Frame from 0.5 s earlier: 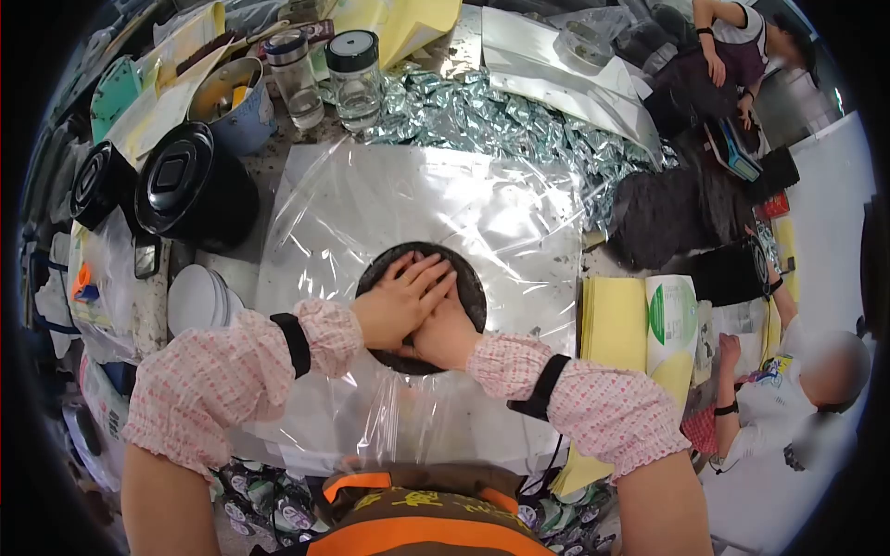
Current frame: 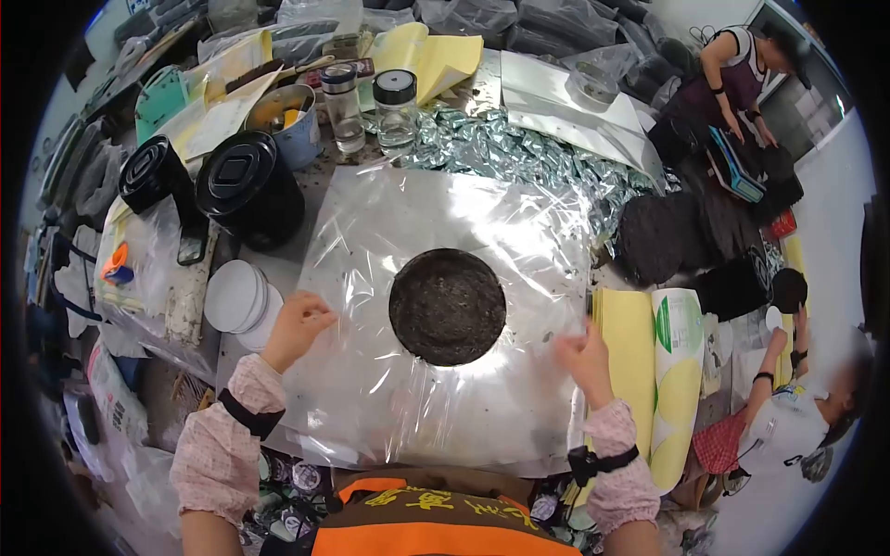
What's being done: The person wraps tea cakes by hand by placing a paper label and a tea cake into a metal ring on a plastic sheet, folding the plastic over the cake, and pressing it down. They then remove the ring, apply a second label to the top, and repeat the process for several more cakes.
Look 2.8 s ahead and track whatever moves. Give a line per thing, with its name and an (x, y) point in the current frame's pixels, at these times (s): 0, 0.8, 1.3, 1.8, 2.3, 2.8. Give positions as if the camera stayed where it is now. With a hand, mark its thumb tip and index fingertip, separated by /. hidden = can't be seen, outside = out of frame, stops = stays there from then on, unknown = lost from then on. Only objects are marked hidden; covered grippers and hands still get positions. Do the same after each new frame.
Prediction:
small silver-green foil packet: hidden hidden hidden hidden (590, 185) (462, 287)
left hand: (323, 309)/(322, 305) (443, 339)/(427, 283) (451, 311)/(454, 268) (462, 323)/(462, 276) (466, 321)/(466, 273) (461, 318)/(442, 251)
right hand: (561, 336)/(584, 310) (471, 320)/(487, 279) (460, 304)/(458, 292) (592, 207)/(599, 208) (582, 184)/(588, 185) (484, 284)/(485, 289)

